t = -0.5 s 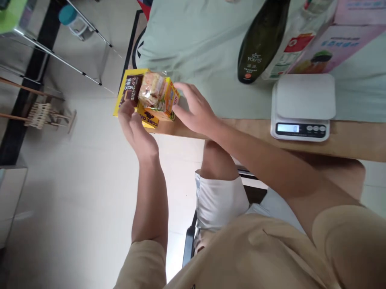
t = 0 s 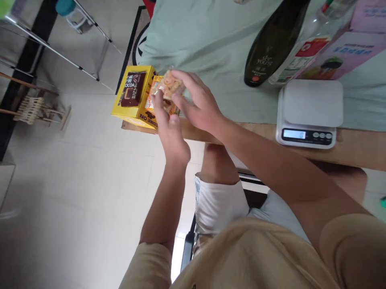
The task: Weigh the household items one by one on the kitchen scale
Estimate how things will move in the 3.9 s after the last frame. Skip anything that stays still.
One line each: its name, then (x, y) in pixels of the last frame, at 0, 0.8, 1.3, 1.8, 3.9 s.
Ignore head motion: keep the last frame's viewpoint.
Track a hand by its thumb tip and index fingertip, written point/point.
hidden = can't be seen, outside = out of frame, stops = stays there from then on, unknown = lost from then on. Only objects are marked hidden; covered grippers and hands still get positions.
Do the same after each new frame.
clear-wrapped pastry snack: (170, 88) (315, 93) outside stops
left hand: (175, 111)/(162, 86) (326, 87)/(329, 81) (253, 112)/(249, 124) (256, 113)/(251, 127) outside
right hand: (171, 92)/(166, 74) (340, 110)/(336, 94) (375, 121)/(354, 125) (369, 122)/(350, 131) unknown

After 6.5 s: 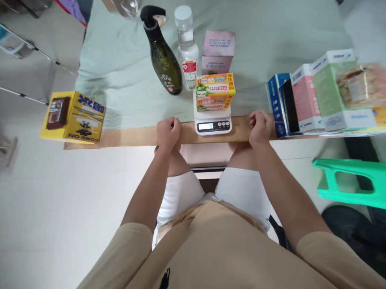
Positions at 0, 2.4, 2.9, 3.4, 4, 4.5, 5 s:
orange and yellow soap pack: (215, 92) (274, 107) stops
brown cocoa packet: (58, 112) (58, 112) (58, 112) (58, 112) (58, 112) (66, 111) (139, 100)
right hand: (257, 110)/(250, 118) (248, 136)/(281, 118) (231, 149)/(246, 128) (109, 167)/(107, 142) (64, 135)/(78, 111) (58, 128)/(59, 112) (138, 125)/(133, 99)

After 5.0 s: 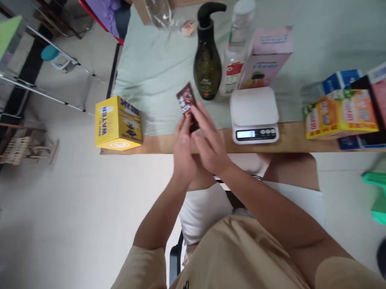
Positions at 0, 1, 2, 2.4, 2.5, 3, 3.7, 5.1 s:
brown cocoa packet: (188, 104) (260, 104) (260, 104) (259, 101) (264, 103) (370, 96) (375, 103) hidden
left hand: (196, 133)/(204, 111) (212, 116)/(211, 134) (226, 112)/(225, 130) (274, 102)/(271, 108) (281, 102)/(277, 105) outside/(370, 100) outside/(364, 111) (83, 139)/(97, 140)
right hand: (190, 132)/(185, 103) (291, 120)/(281, 125) (286, 122)/(281, 118) (257, 117)/(263, 96) (261, 116)/(266, 97) (375, 122)/(374, 97) outside (137, 152)/(135, 134)

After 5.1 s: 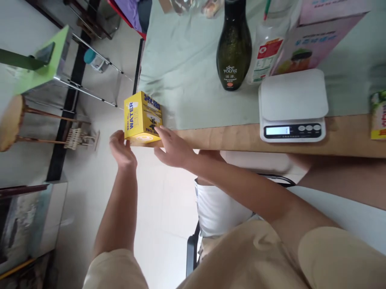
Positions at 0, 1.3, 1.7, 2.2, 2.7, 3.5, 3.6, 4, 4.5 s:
yellow WATER box: (143, 119) (325, 82) (319, 82) stops
left hand: (113, 132)/(124, 133) (304, 111)/(301, 80) (303, 110)/(303, 89) (238, 122)/(227, 135) (240, 124)/(229, 136) (239, 125)/(230, 134) (240, 126)/(229, 135) (241, 123)/(232, 134) (257, 107)/(251, 125)
right hand: (157, 146)/(155, 128) (333, 145)/(373, 98) (330, 134)/(352, 94) (340, 130)/(335, 142) (338, 127)/(332, 142) (343, 127)/(330, 142) (345, 127)/(329, 143) (341, 128)/(333, 143) (360, 126)/(354, 136)

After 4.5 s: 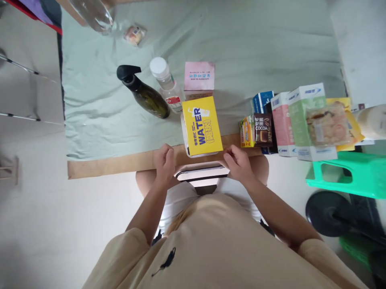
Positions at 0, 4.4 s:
pink carton: (199, 79) (210, 106)
right hand: (223, 153)/(223, 157) (240, 114)/(224, 94)

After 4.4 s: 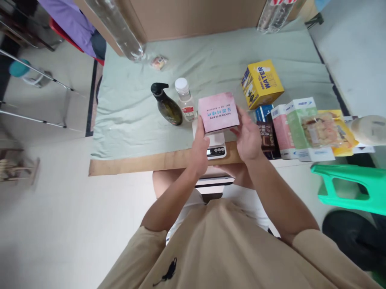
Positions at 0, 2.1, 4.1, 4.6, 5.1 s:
pink carton: (218, 113) (208, 121) (238, 101) (250, 101) (250, 102)
right hand: (244, 118)/(231, 103) (234, 147)/(231, 150) (228, 127)/(248, 105) unknown

